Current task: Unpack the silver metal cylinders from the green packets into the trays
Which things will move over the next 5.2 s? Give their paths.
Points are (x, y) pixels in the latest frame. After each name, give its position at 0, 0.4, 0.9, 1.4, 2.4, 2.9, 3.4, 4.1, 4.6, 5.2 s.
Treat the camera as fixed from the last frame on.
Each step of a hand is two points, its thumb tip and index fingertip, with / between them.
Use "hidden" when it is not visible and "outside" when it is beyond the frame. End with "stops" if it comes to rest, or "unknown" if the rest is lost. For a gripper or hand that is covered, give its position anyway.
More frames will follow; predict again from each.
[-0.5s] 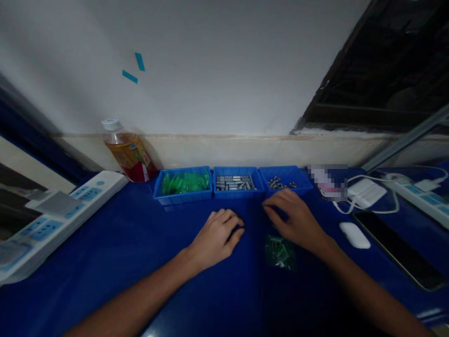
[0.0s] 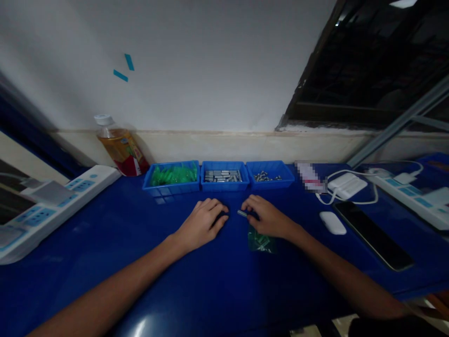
single silver metal cylinder: (242, 213) (226, 211) (224, 210) (227, 188) hidden hidden hidden hidden hidden hidden
single green packet: (261, 241) (261, 241) (261, 241) (261, 241) (225, 206) (223, 205) (221, 208) (147, 151) (149, 168) (139, 163)
left hand: (226, 217)/(228, 215) (223, 213)/(222, 214) (223, 213)/(225, 209) (221, 207)/(222, 212) (218, 200)/(220, 202) (216, 211)/(223, 211) (216, 200)/(216, 211) (143, 154)/(141, 148) (149, 166)/(143, 167) (145, 167)/(137, 157)
right hand: (251, 216)/(244, 214) (233, 213)/(228, 211) (230, 209)/(228, 215) (230, 189)/(230, 188) (236, 211)/(234, 215) (228, 203)/(229, 214) (232, 216)/(217, 209) (266, 224)/(258, 219) unknown

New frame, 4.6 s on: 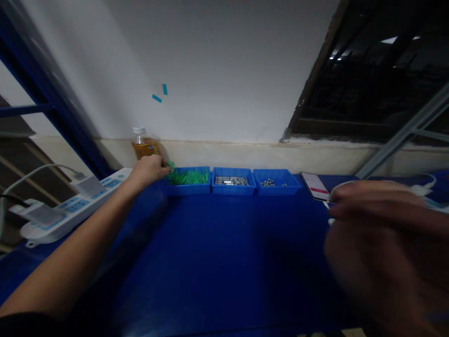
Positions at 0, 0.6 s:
left hand: (169, 168)/(163, 169) (166, 168)/(160, 161)

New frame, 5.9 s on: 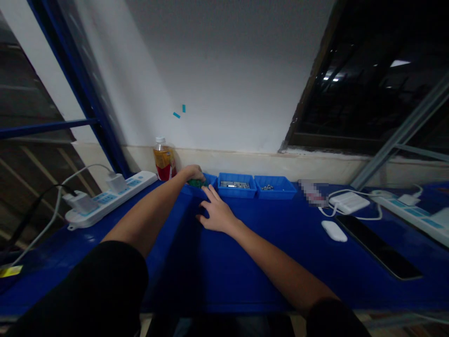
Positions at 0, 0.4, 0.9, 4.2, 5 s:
bunch of green packets: (197, 183) (179, 165) (187, 202) (187, 210) (187, 210)
left hand: (206, 183)/(203, 178) (184, 172)/(180, 158) (188, 212)/(194, 197) unknown

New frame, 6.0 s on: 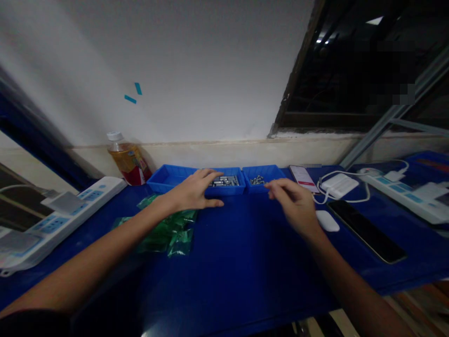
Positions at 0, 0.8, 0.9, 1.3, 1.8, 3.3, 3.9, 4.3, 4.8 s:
blue plastic tray: (225, 181) (219, 201) (214, 195) (196, 184) (189, 187) (156, 204) (153, 202) (199, 177) (223, 177)
bunch of silver metal cylinders: (225, 181) (218, 203) (212, 198) (194, 187) (189, 190) (157, 226) (167, 236) stops
left hand: (221, 208)/(223, 177) (206, 225)/(215, 171) (200, 221)/(201, 169) (161, 232)/(164, 216) (164, 248)/(173, 218) (148, 224)/(149, 218) (148, 222)/(147, 210) (148, 222)/(151, 212) (150, 226)/(154, 207)
right hand: (271, 188)/(264, 190) (224, 189)/(226, 184) (217, 182)/(222, 178) (205, 176)/(210, 174) (195, 178)/(201, 176) (158, 226)/(161, 213) (167, 221)/(162, 212) (221, 176)/(226, 168) (238, 164)/(243, 168)

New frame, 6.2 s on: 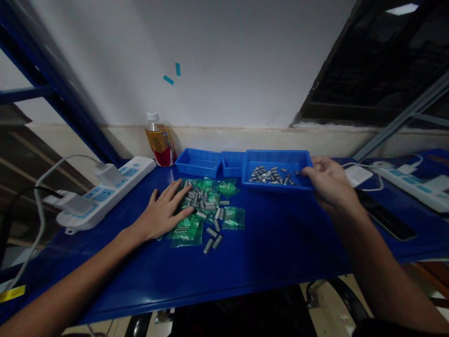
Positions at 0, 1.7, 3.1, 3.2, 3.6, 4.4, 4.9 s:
bunch of green packets: (197, 213) (197, 213) (197, 213) (197, 213) (197, 213) (201, 222) (222, 223)
blue plastic tray: (278, 171) (295, 157) (277, 162) stops
bunch of silver metal cylinders: (203, 206) (203, 206) (203, 206) (203, 206) (203, 206) (202, 207) (221, 207)
bunch of small metal pieces: (271, 176) (207, 199) (207, 199) (207, 199) (207, 199) (203, 201) (224, 201)
left hand: (190, 208)/(191, 186) (197, 200)/(200, 180) (220, 167)/(223, 157) (220, 168)/(222, 156) (216, 179)/(217, 161) (199, 224)/(197, 190) (223, 225)/(221, 191)
right hand: (302, 169)/(309, 167) (311, 159)/(313, 157) (250, 168)/(252, 163) (251, 168)/(251, 163) (248, 173)/(247, 164) unknown

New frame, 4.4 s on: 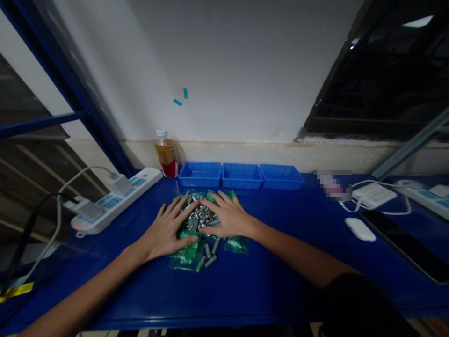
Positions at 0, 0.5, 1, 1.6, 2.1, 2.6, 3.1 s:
bunch of green packets: (199, 236) (220, 239) (239, 239) (236, 240) stops
bunch of silver metal cylinders: (202, 220) (221, 222) (239, 219) stops
bunch of small metal pieces: (203, 213) (223, 215) (240, 212) stops
left hand: (196, 238)/(197, 203) (220, 241)/(220, 205) (241, 236)/(240, 203) (223, 211)/(224, 204) (223, 229)/(221, 218) (219, 223)/(221, 219) (246, 217)/(241, 215)

